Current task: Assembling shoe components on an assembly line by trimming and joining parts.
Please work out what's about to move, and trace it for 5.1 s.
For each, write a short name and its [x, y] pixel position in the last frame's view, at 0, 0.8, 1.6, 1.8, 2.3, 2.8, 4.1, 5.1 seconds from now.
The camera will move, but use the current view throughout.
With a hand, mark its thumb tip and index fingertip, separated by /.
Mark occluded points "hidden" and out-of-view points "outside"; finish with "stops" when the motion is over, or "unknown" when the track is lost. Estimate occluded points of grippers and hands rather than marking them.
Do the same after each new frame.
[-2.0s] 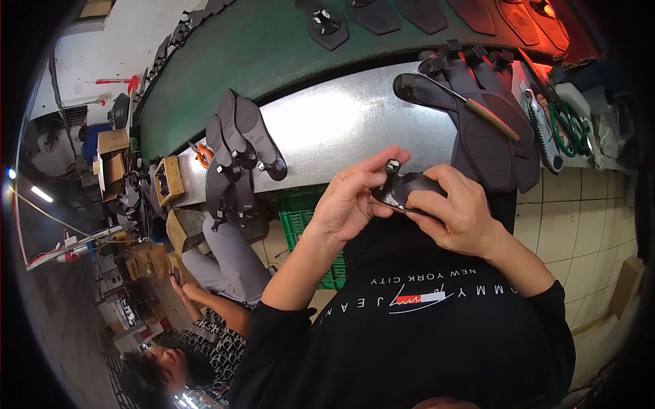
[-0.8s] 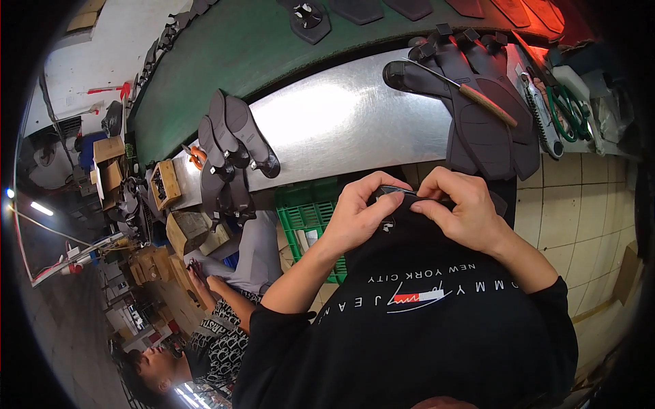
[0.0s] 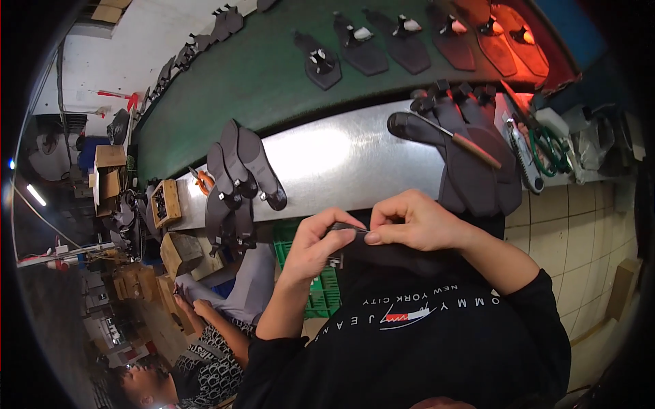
black shoe sole with attached heel: [374, 245] [359, 143] [369, 157] [368, 163] [368, 171] [266, 144] [311, 154] [328, 153]
wooden-handled metal awl: [457, 138] [381, 221] [368, 230] [387, 216] [356, 219] [363, 217] [363, 220] [400, 194]
left hand: [350, 233]/[358, 229] [329, 181]/[342, 180] [292, 197]/[329, 197] [288, 198]/[331, 200] [271, 196]/[318, 203] [294, 187]/[329, 189] [318, 182]/[345, 192] [337, 162]/[366, 162]
right hand: [372, 241]/[382, 241] [392, 221]/[374, 181] [369, 233]/[360, 198] [376, 206]/[361, 198] [365, 221]/[360, 217] [370, 218]/[371, 215] [364, 223]/[354, 186] [402, 198]/[390, 161]

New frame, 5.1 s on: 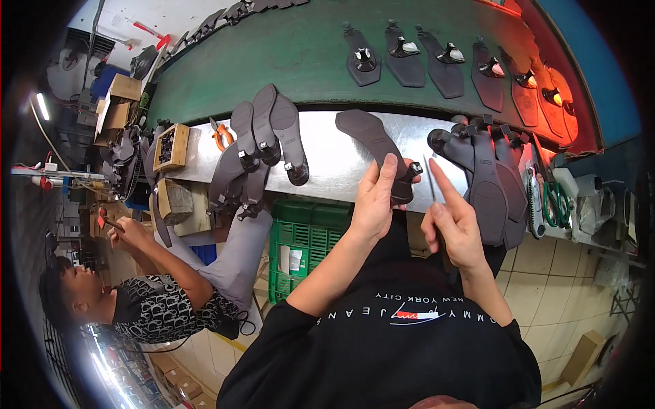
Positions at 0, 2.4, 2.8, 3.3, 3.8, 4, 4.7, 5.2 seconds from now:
wooden-handled metal awl: [435, 199] hidden hidden [631, 188] [510, 179] [446, 179] [447, 162] [447, 162]
flat black shoe sole: [361, 59] [361, 59] [361, 59] [361, 59] [356, 48] [383, 74] [445, 175] [501, 193]
small black shoe heel: [363, 58] [363, 58] [363, 58] [363, 58] [347, 50] [360, 63] [406, 171] [411, 193]
left hand: [383, 154]/[405, 163] [358, 144]/[368, 144] [360, 147]/[369, 147] [356, 89]/[359, 89] [355, 56]/[346, 47] [363, 75]/[353, 64] [393, 175]/[392, 166] [396, 191]/[412, 181]

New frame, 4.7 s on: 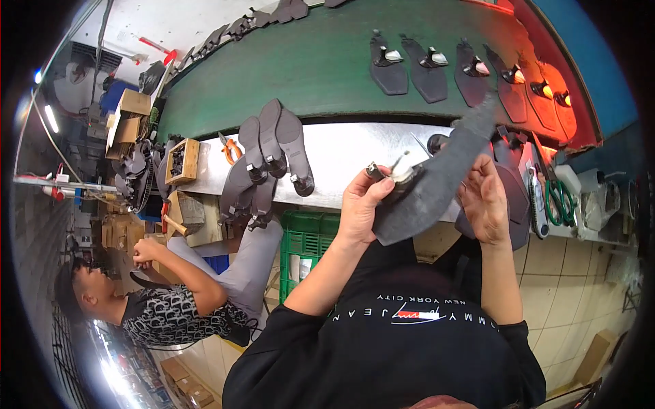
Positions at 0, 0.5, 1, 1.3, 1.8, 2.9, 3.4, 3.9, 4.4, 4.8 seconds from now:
wooden-handled metal awl: [438, 162] [438, 162] [438, 162] [438, 162] [438, 162] [403, 215] [401, 222] [404, 229] [421, 231] [421, 233]
flat black shoe sole: [435, 179] [486, 193] [446, 207] [445, 217] [440, 210] [398, 161] stops
small black shoe heel: [397, 178] [402, 199] [382, 195] [389, 201] [389, 199] [371, 196] [388, 194] [393, 199] stops
left hand: [389, 182]/[388, 173] [393, 198]/[409, 187] [368, 196]/[388, 185] [369, 200]/[381, 185] [373, 198]/[381, 189] [347, 193]/[364, 176] [371, 211]/[378, 178] [376, 225]/[377, 174] [392, 235]/[376, 169] [398, 235]/[372, 160]
right hand: [488, 178]/[467, 155] [497, 210]/[482, 186] [451, 209]/[446, 198] [444, 218]/[435, 185] [444, 192]/[427, 179] [404, 219]/[398, 184] [399, 219]/[392, 188] [405, 231]/[392, 203] [421, 230]/[405, 202] [423, 230]/[403, 210]

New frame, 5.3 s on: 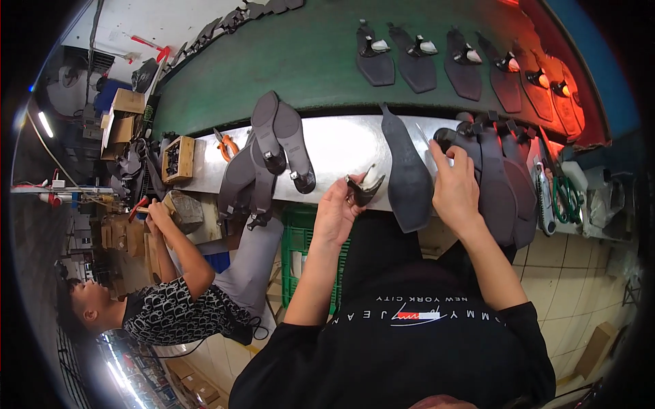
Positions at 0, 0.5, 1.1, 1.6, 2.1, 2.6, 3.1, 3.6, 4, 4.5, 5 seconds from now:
wooden-handled metal awl: [437, 158] [433, 165] [428, 174] stops
flat black shoe sole: [407, 172] [405, 173] [435, 181] [439, 217] [427, 228] [427, 230] [427, 230] [425, 231] [423, 235] [428, 241] [425, 229]
small black shoe heel: [363, 188] [363, 192] [368, 190] [393, 208] [394, 215] [394, 217] [394, 217] [395, 219] [396, 225] [406, 236] [408, 218]
left hand: [345, 181]/[356, 178] [352, 195]/[356, 183] [356, 187]/[361, 175] [378, 206]/[382, 186] [386, 228]/[388, 204] [386, 229]/[389, 207] [386, 230]/[389, 206] [386, 234]/[391, 213] [385, 235]/[398, 214] [387, 240]/[411, 220] [392, 225]/[411, 197]
right hand: [440, 174]/[436, 150] [394, 160]/[396, 129] [462, 140]/[444, 117] [439, 256]/[453, 217] [435, 249]/[433, 210] [434, 249]/[430, 214] [433, 250]/[430, 215] [434, 249]/[429, 216] [433, 249]/[426, 216] [430, 251]/[426, 218] [429, 238]/[426, 228]

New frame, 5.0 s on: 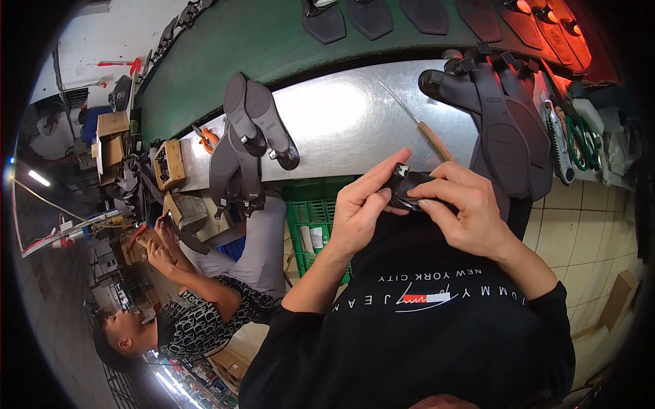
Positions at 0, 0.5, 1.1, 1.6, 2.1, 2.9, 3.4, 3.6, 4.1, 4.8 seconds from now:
wooden-handled metal awl: [421, 125] [421, 125] [421, 125] [421, 125] [421, 125] [416, 113] [401, 189] [406, 178] [403, 197] [387, 213]
flat black shoe sole: [425, 191] [428, 200] [428, 193] [422, 199] [421, 202] [335, 115] [388, 108] [395, 111] [429, 119] [438, 109]
small black shoe heel: [402, 182] [398, 180] [395, 182] [391, 195] [388, 200] [324, 182] [362, 187] [366, 191] [365, 184] [355, 179]
left hand: [385, 192]/[402, 157] [390, 193]/[402, 158] [387, 186]/[400, 153] [386, 181]/[405, 169] [400, 186]/[404, 182] [311, 164]/[323, 154] [348, 150]/[361, 153] [351, 155]/[364, 158] [319, 152]/[367, 165] [301, 144]/[352, 161]
right hand: [430, 202]/[423, 191] [423, 225]/[420, 202] [421, 219]/[422, 206] [427, 203]/[437, 194] [420, 201]/[427, 188] [419, 117]/[408, 94] [399, 193]/[387, 155] [406, 181]/[394, 156] [400, 199]/[388, 169] [388, 218]/[388, 214]

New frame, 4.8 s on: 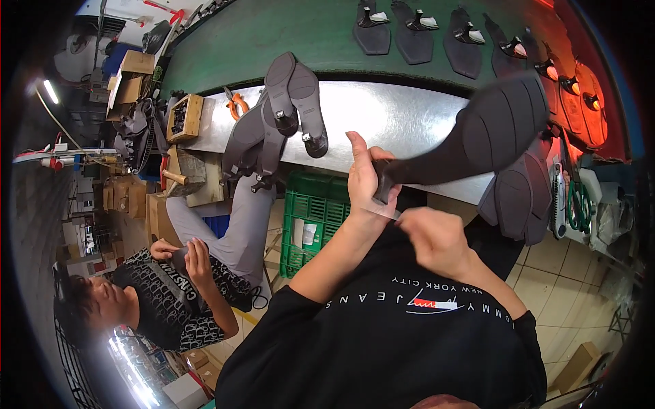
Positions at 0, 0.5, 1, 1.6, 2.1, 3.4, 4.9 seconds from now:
wooden-handled metal awl: [405, 221] [387, 238] [462, 153] [462, 147] [478, 154] stops
flat black shoe sole: [473, 143] [440, 91] [245, 100] [245, 107] [245, 107] [245, 107] hidden
small black shoe heel: [385, 182] [382, 167] [250, 146] [248, 147] [248, 147] hidden hidden
flat black shoe sole: [372, 31] [372, 31] [372, 31] [372, 31] [432, 158] [454, 207] [456, 212]
small black shoe heel: [374, 17] [374, 17] [374, 17] [376, 22] [444, 114] [424, 187] [435, 197]
left hand: [345, 135]/[387, 166] [349, 122]/[379, 151] [233, 128]/[216, 129] [376, 25]/[367, 16] [429, 126]/[429, 108] [416, 200]/[422, 173] [415, 205]/[439, 179]
right hand: [406, 225]/[407, 221] [385, 243]/[387, 242] [462, 162]/[457, 159] [458, 159]/[456, 142] [492, 157]/[483, 135] [461, 229]/[467, 194] [460, 224]/[462, 193]

